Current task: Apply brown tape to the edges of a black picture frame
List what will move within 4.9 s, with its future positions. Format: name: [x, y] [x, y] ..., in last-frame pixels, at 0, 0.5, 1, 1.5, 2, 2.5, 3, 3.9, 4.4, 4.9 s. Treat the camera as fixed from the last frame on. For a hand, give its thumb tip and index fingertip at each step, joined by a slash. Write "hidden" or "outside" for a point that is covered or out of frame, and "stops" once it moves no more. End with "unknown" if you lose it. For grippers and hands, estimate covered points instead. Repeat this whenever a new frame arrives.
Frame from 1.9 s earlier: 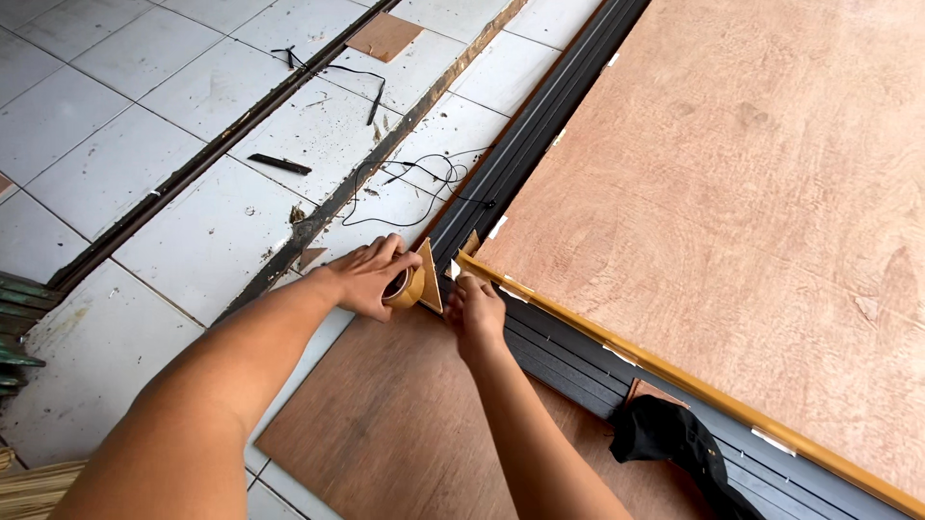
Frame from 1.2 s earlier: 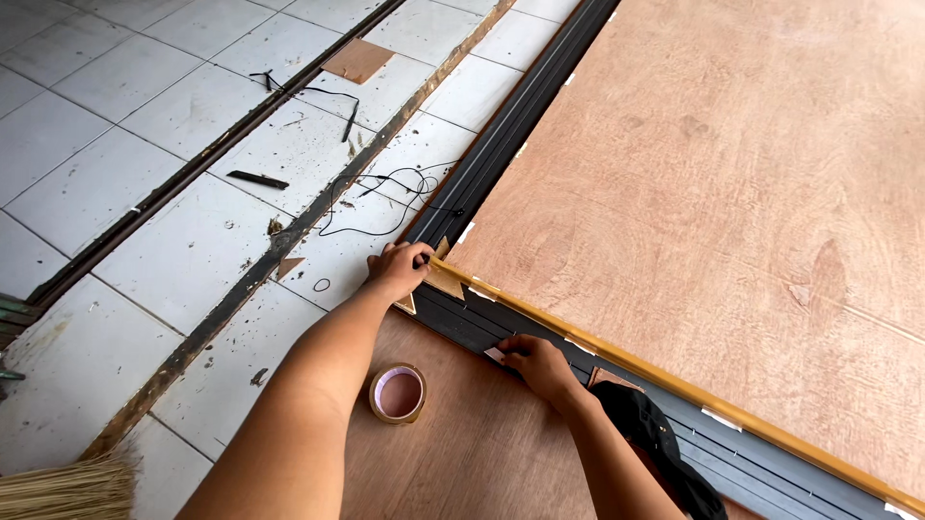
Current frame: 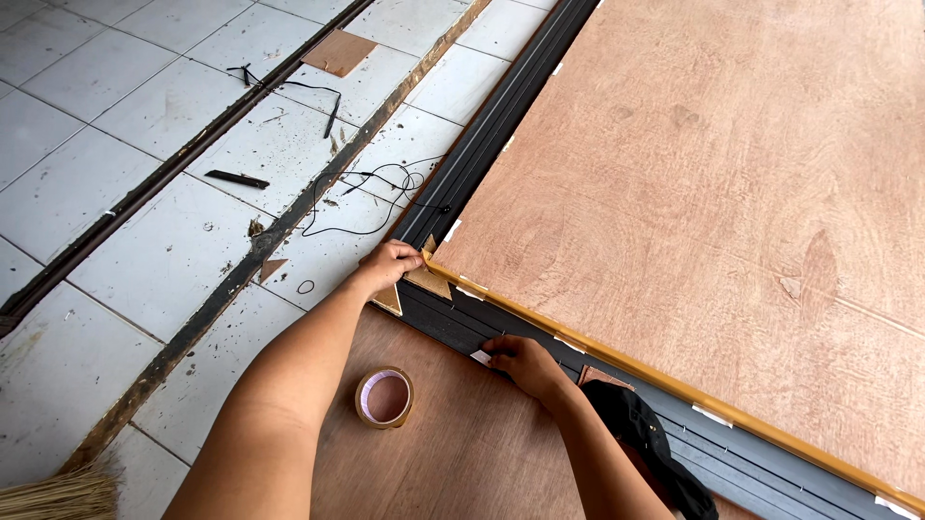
small cutter blade piece: [480, 355] [480, 354] [479, 356] [587, 356] hidden hidden hidden hidden hidden hidden
left hand: [419, 263]/[422, 262] [432, 255]/[426, 258] [443, 260]/[430, 260] [442, 232]/[435, 235] outside outside outside [917, 506]/outside [821, 458]/[819, 449] [817, 390]/[826, 364]
right hand: [489, 361]/[482, 348] [488, 359]/[481, 347] [488, 358]/[480, 347] [594, 354]/[591, 367] outside outside outside outside outside outside

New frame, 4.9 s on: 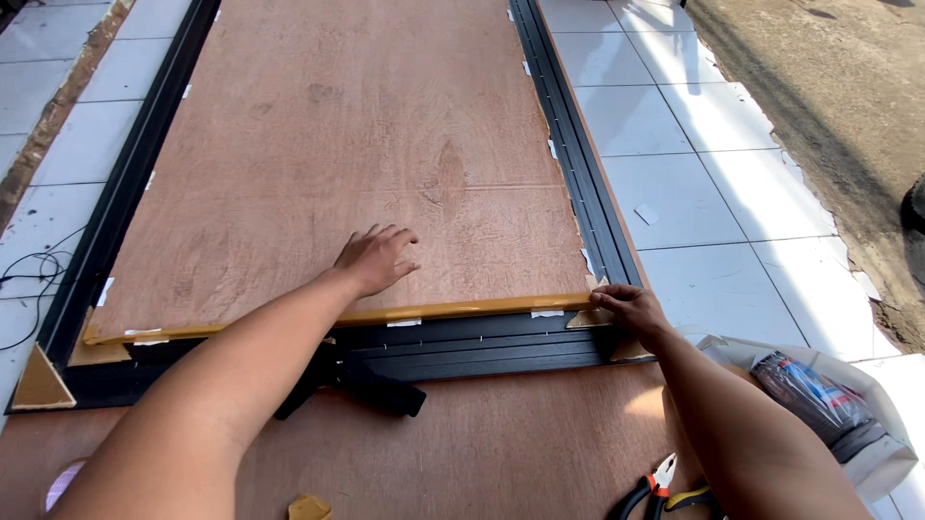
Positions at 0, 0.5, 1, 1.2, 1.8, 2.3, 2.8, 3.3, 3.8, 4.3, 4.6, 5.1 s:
black cloth: [354, 380] [354, 380] [354, 380] [354, 380] [354, 380] [378, 385] [460, 346] [371, 353] [581, 334] [511, 359] [367, 391] [174, 357]
left hand: [413, 267]/[415, 245] [55, 360]/[65, 342] [73, 340]/[69, 339] [81, 337]/[75, 337] [194, 286]/[206, 295] [236, 308]/[246, 330] [280, 343]/[278, 327] [255, 355]/[249, 344] [337, 351]/[343, 341] [240, 337]/[241, 324] [107, 346]/[92, 335] [46, 334]/[48, 343]
right hand: [590, 297]/[595, 293] [590, 292]/[593, 292] [597, 294]/[601, 294] [591, 294]/[595, 293] [514, 241]/[499, 254] [273, 402]/[274, 371] [443, 327]/[441, 314] [320, 333]/[302, 318] [597, 317]/[578, 289] [484, 336]/[472, 305] [279, 365]/[265, 327] [84, 363]/[60, 329]

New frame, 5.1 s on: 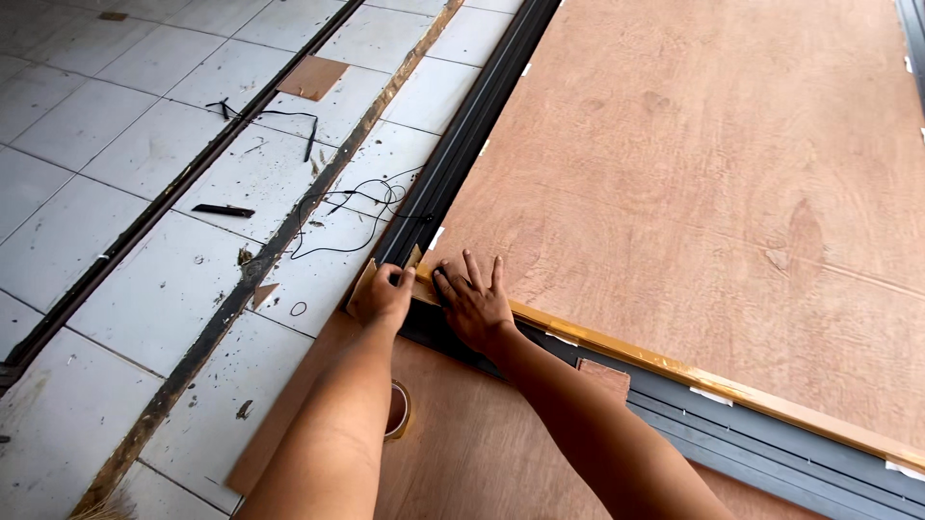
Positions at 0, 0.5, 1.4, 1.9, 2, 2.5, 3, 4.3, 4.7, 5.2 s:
roll of brown tape: [396, 410] [396, 410] hidden hidden hidden hidden [433, 421] [745, 353] [827, 369] [714, 359]
black cloth: [460, 318] [462, 320] [732, 414] [849, 472] [842, 478] [647, 487] stops
left hand: [414, 270]/[404, 275] [418, 269]/[404, 266] [714, 456]/[715, 432] [731, 483]/[753, 444] [739, 490]/[759, 444] [537, 450]/[518, 430] [434, 456]/[431, 444] [797, 365]/[767, 362] [883, 430]/[839, 376] [738, 400]/[753, 350]
right hand: [443, 312]/[434, 274] [460, 307]/[442, 277] [813, 432]/[798, 413] outside outside [600, 420]/[604, 416] [513, 437]/[500, 431] [900, 393]/[895, 392] outside outside

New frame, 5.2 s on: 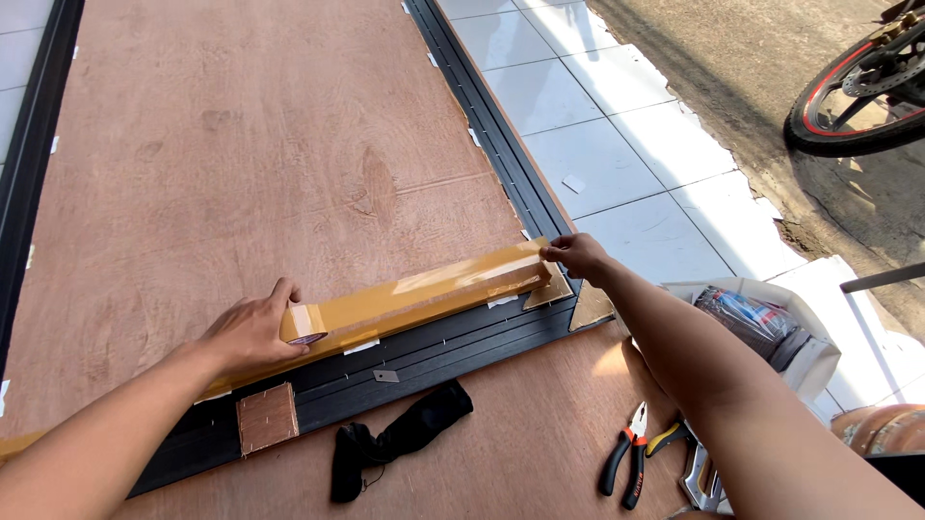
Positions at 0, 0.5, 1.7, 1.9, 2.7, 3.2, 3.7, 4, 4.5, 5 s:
roll of brown tape: [299, 325] [319, 313] [321, 316] [321, 312] [331, 323] stops
black cloth: [400, 436] [400, 436] [400, 436] [400, 436] [398, 436] [557, 313] [448, 322] [552, 316] [473, 316] [556, 318]
left hand: [304, 353]/[295, 307] [335, 325]/[328, 297] [335, 328]/[329, 299] [336, 326]/[329, 298] [349, 325]/[341, 299] stops
right hand: [542, 250]/[545, 252] [548, 262]/[553, 270] [566, 257]/[571, 263] [557, 256]/[556, 267] [434, 421]/[434, 417] [520, 239]/[541, 252] [384, 352]/[366, 316] [528, 294]/[518, 257] [468, 318]/[447, 282] [537, 266]/[547, 251]

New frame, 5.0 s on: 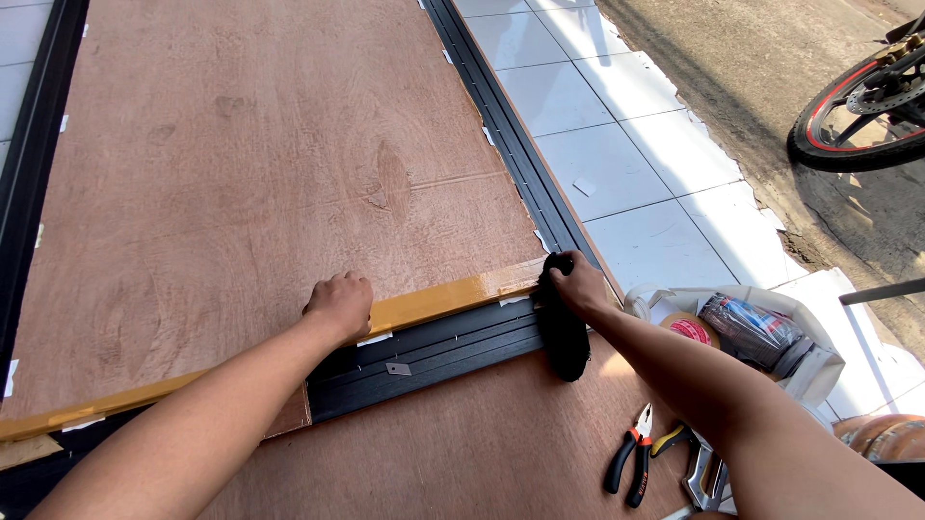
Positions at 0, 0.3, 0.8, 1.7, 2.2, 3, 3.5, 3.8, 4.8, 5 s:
roll of brown tape: [347, 316] [345, 318] [341, 320] outside outside outside outside outside outside outside
black cloth: [562, 321] [567, 318] [426, 336] [389, 353] [291, 385] [397, 359] [321, 369] [136, 411] [457, 327] [464, 322]
left hand: [367, 319]/[359, 295] [366, 321]/[355, 295] [367, 328]/[357, 292] outside outside [235, 389]/[224, 351] outside outside [338, 371]/[326, 334] [346, 375]/[341, 355]
right hand: [552, 269]/[561, 255] [545, 261]/[547, 253] [393, 344]/[376, 307] [338, 364]/[337, 315] [211, 423]/[199, 365] [364, 356]/[373, 308] [165, 421]/[173, 369] outside [434, 307]/[453, 277] [447, 327]/[441, 285]

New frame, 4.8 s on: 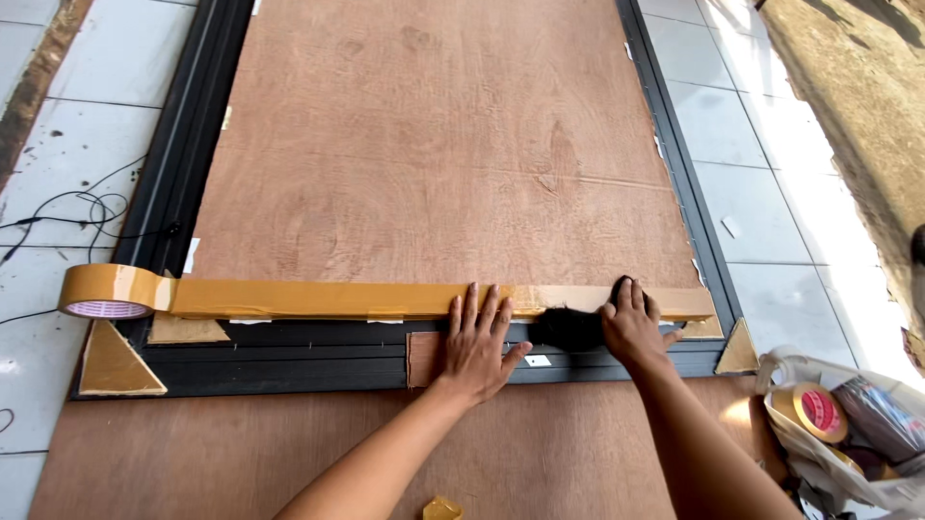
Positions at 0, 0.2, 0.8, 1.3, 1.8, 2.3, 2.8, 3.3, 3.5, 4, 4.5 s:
roll of brown tape: [110, 292] [110, 292] [110, 292] [110, 292] [110, 292] [102, 296] [93, 293] outside outside [26, 327] [317, 240]
small cutter blade piece: [538, 361] [538, 361] [537, 364] [536, 367] [477, 329] [183, 289] [153, 300] hidden hidden hidden [415, 316]
left hand: [533, 344]/[511, 302] [525, 348]/[519, 327] [512, 380]/[524, 368] [517, 379]/[521, 363] [351, 314]/[342, 296] [123, 315]/[30, 303] [113, 316]/[11, 293] outside outside [36, 323]/outside [329, 256]/[267, 222]
right hand: [608, 306]/[626, 281] [620, 330]/[631, 289] [546, 370]/[538, 359] [539, 372]/[539, 355] [466, 343]/[472, 330] [185, 301]/[198, 299] [158, 306]/[162, 295] [173, 310]/[168, 307] [153, 339]/[159, 331] [161, 310]/[162, 306] [428, 312]/[422, 306]

